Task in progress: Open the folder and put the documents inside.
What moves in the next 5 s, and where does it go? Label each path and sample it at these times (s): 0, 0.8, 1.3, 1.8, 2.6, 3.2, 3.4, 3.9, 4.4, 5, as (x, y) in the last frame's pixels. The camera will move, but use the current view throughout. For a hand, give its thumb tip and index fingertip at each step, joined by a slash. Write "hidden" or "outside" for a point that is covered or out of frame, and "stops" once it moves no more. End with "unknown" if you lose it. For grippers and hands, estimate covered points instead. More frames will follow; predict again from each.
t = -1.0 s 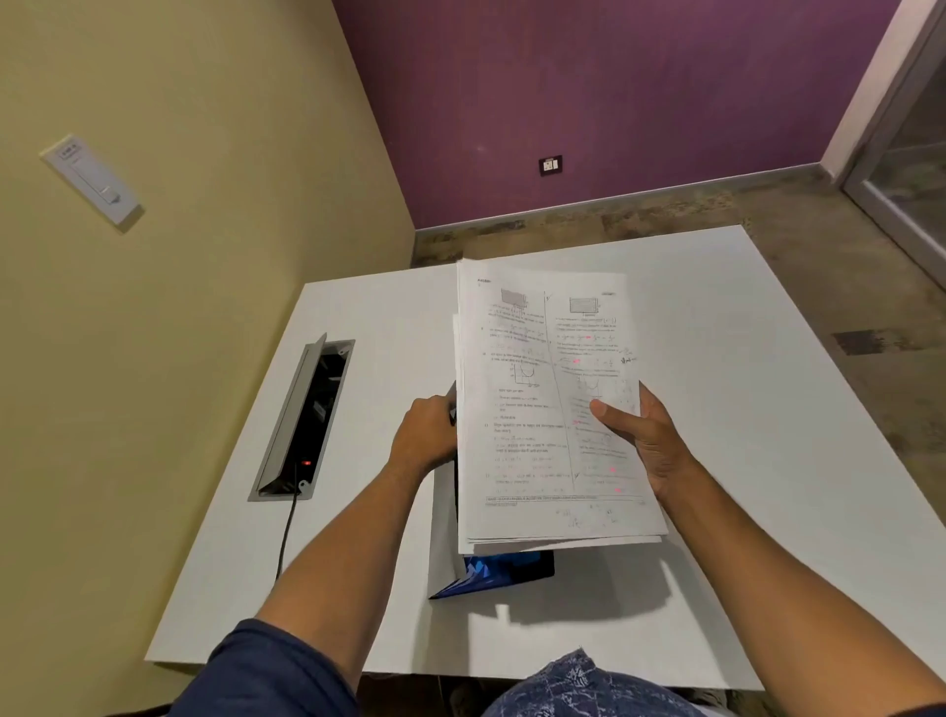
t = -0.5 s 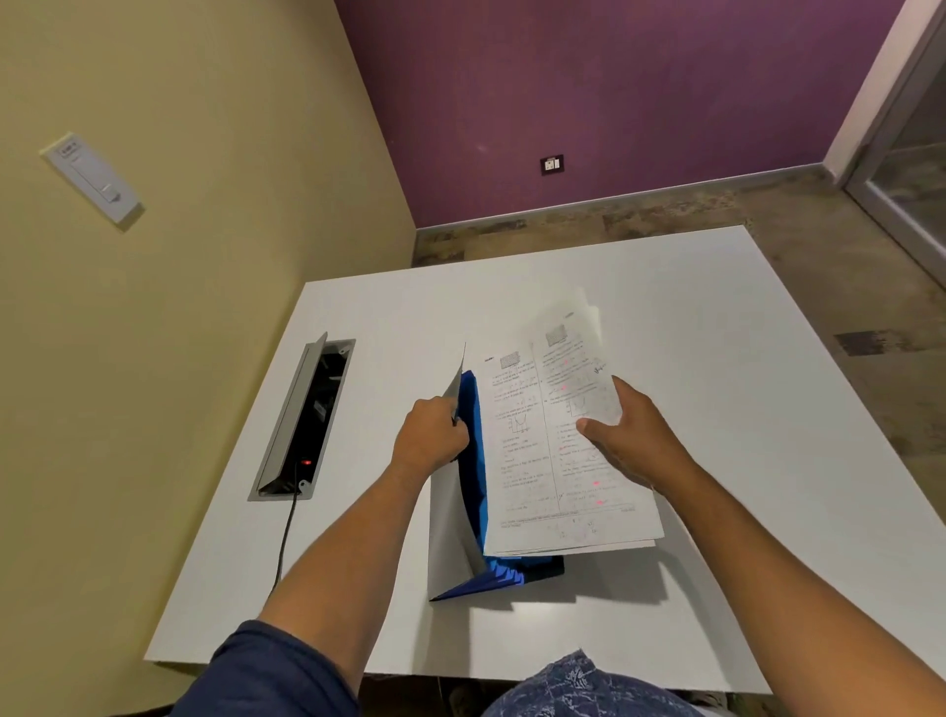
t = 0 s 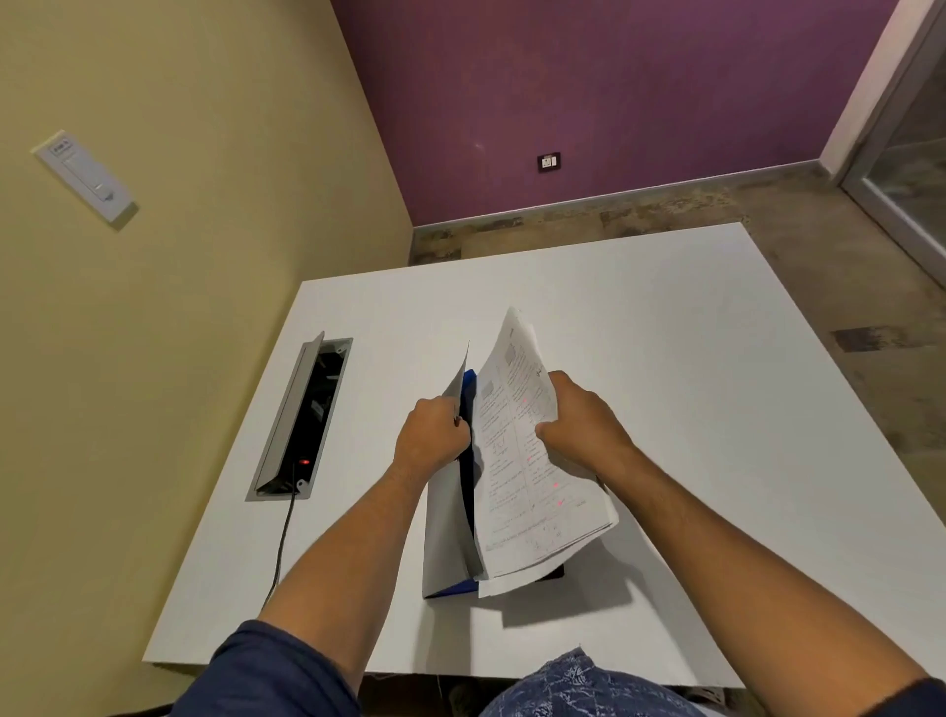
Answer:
stack of printed white papers: (529, 458) (514, 440) (521, 447) (508, 461) (507, 449) (500, 450) (500, 463) (532, 471) hidden hidden
black expanding folder with blue dividers: (455, 506) (446, 505) (442, 502) (435, 507) (437, 504) (503, 483) (501, 481) (513, 490) (522, 494) (554, 496)
left hand: (452, 426)/(447, 437) (446, 422)/(438, 435) (445, 424)/(444, 431) (450, 428)/(450, 437) (450, 420)/(451, 427) (479, 425)/(477, 429) (478, 425)/(475, 429) (505, 431)/(501, 440) (561, 455)/(544, 465) (521, 529)/(501, 482)
right hand: (544, 426)/(540, 386) (545, 411)/(544, 377) (551, 424)/(560, 396) (534, 465)/(539, 430) (539, 436)/(538, 411) (497, 455)/(523, 412) (515, 458)/(517, 417) (595, 464)/(608, 454) (610, 477)/(606, 476) (643, 488)/(635, 493)

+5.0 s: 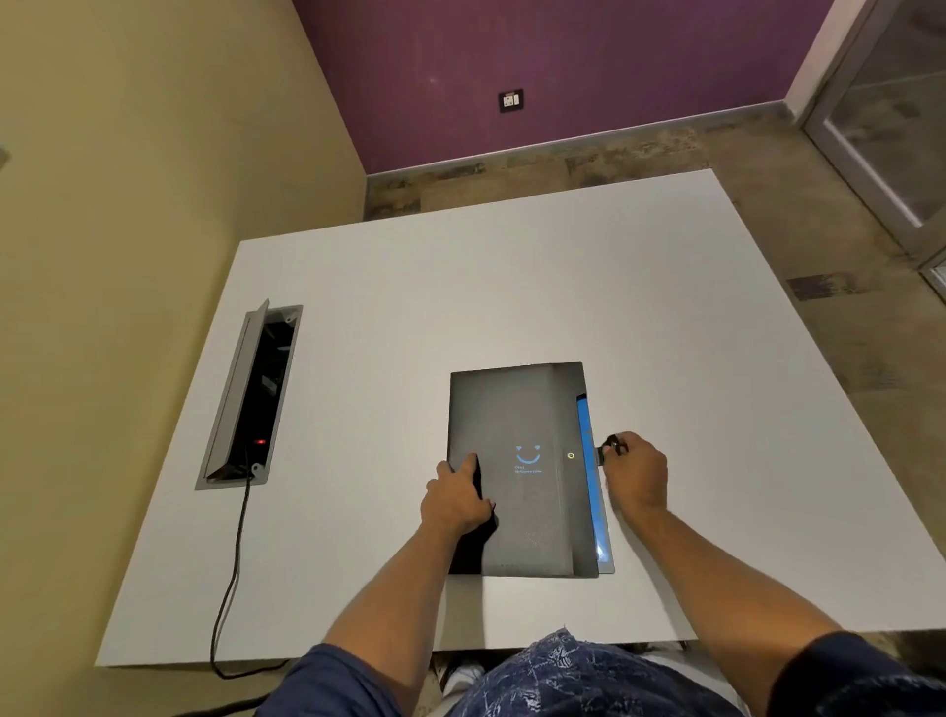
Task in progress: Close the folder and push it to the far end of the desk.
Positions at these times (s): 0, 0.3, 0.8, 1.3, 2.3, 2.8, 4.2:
black expanding folder with blue dividers: (525, 467) (527, 468) (525, 468) (524, 468) (524, 469) (467, 384) (371, 279)
left hand: (493, 502)/(470, 455) (495, 504)/(473, 464) (491, 509)/(471, 459) (493, 515)/(471, 460) (473, 503)/(458, 509) (403, 413)/(405, 419) (347, 344)/(338, 343)
right hand: (614, 454)/(606, 459) (587, 456)/(592, 466) (584, 461)/(580, 482) (597, 503)/(591, 502) (564, 483)/(593, 456) (525, 395)/(534, 400) (423, 339)/(424, 311)

